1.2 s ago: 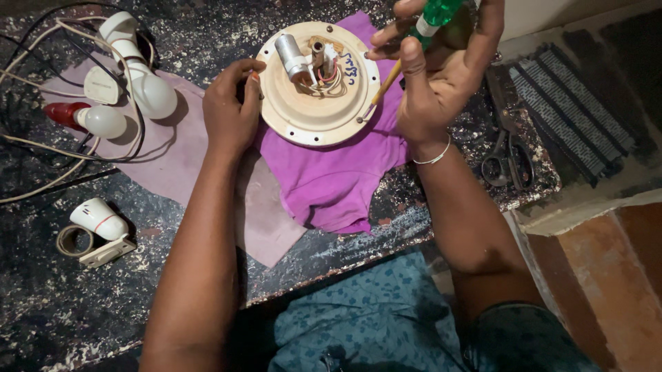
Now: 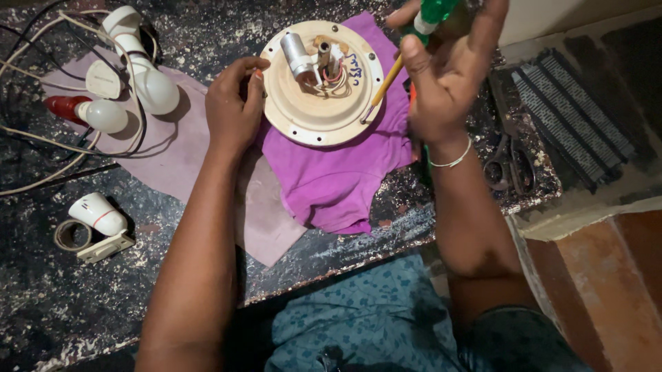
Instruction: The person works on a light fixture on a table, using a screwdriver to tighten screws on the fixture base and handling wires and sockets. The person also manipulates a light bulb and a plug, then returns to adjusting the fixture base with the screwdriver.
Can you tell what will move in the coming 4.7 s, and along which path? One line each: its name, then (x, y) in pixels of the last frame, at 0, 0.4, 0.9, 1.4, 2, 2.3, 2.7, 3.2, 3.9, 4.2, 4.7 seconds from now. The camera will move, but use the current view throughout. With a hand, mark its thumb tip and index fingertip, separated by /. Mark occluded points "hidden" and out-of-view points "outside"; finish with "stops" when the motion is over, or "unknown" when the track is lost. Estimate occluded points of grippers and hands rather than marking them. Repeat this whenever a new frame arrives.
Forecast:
green-handled screwdriver with yellow shaft: (414, 41) (413, 51) (424, 58) (423, 57) (423, 56) (410, 63) (416, 57) (449, 57) (442, 58) (435, 59) (430, 54)
right hand: (404, 35)/outside (407, 43)/outside (415, 40)/(504, 3) (414, 33)/outside (408, 43)/outside (403, 67)/outside (407, 49)/outside (446, 33)/(548, 15) (436, 37)/(538, 4) (427, 48)/(524, 7) (418, 36)/outside

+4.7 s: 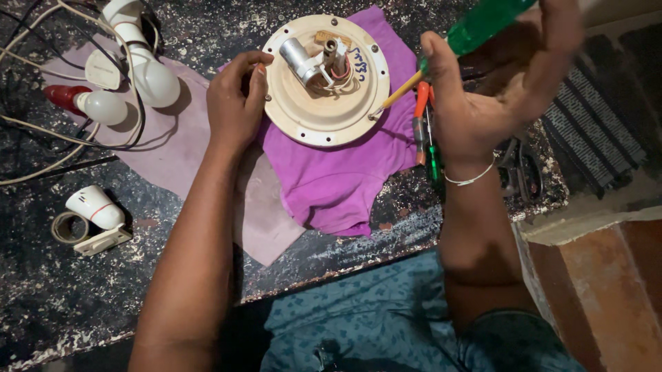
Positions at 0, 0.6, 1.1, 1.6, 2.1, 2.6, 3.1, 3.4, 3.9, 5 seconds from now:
green-handled screwdriver with yellow shaft: (439, 56) (439, 57) (435, 60) (433, 56) (445, 88) (429, 66) (406, 76) (439, 84) (455, 74) (464, 73)
right hand: (427, 36)/outside (432, 46)/outside (432, 49)/outside (441, 35)/outside (475, 68)/(558, 35) (473, 21)/(450, 36) (449, 69)/(423, 60) (543, 62)/(470, 60) (510, 81)/(489, 27) (485, 60)/(537, 21)

